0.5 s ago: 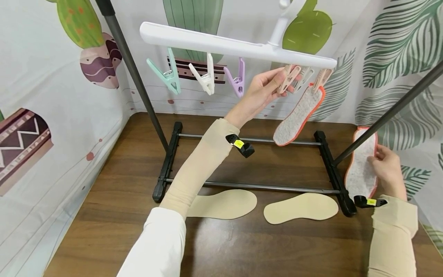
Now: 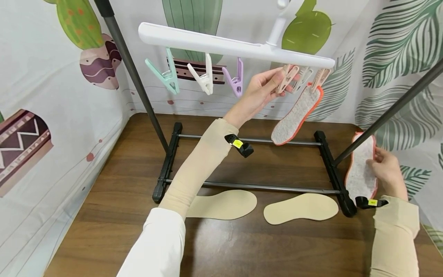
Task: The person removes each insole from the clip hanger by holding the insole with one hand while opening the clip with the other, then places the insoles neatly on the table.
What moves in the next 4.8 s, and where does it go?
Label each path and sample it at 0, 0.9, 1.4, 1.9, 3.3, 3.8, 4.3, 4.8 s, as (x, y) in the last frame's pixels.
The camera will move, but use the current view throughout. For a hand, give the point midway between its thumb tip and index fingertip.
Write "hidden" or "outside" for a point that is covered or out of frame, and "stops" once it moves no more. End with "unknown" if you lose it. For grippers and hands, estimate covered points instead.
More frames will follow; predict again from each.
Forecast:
grey insole with orange trim: (361, 168) (358, 175) (356, 177) (354, 177) stops
right hand: (374, 154) (367, 159) (366, 160) (364, 159) (392, 153) (402, 151) (406, 149) (413, 147)

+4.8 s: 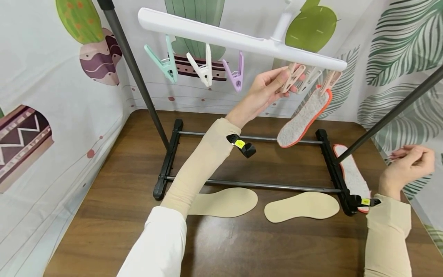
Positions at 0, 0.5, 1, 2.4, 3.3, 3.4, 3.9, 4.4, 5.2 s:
grey insole with orange trim: (305, 117) (305, 117) (305, 117) (323, 132) (328, 132) (329, 132) (328, 134) (328, 135) (320, 138)
white hanger with pastel clips: (244, 42) (244, 42) (244, 42) (268, 45) (274, 46) (273, 46) (272, 46) (269, 46) (264, 44)
left hand: (295, 71) (295, 70) (296, 71) (305, 75) (308, 87) (309, 92) (310, 99) (314, 100) (341, 102)
right hand: (417, 147) (417, 145) (409, 145) (322, 125) (327, 124) (328, 124) (325, 126) (323, 128) (320, 133)

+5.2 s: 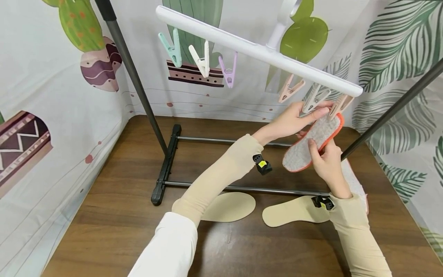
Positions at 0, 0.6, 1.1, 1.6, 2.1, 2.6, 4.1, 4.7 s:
grey insole with orange trim: (314, 142) (311, 143) (311, 143) (311, 143) (310, 143) (309, 143) (310, 151) (320, 153)
left hand: (333, 107) (338, 105) (343, 105) (344, 101) (344, 102) (343, 101) (344, 96) (340, 96)
right hand: (315, 137) (311, 139) (311, 140) (311, 142) (310, 143) (310, 143) (310, 145) (320, 145)

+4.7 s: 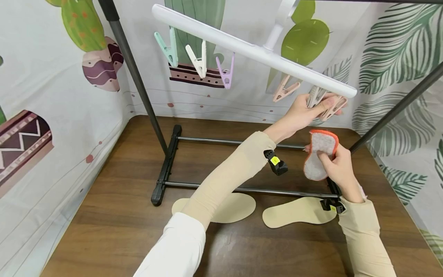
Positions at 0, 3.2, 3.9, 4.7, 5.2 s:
grey insole with orange trim: (320, 155) (381, 162) (378, 163) (380, 167) (378, 168)
right hand: (321, 147) (388, 153) (385, 153) (382, 156) (382, 160)

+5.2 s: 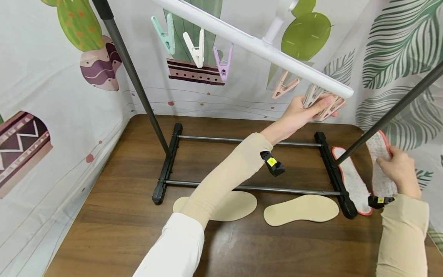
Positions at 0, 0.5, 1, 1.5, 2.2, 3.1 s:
grey insole with orange trim: (381, 165) (380, 168) (378, 169) stops
right hand: (387, 157) (385, 157) (384, 161) (383, 164) (385, 166) unknown

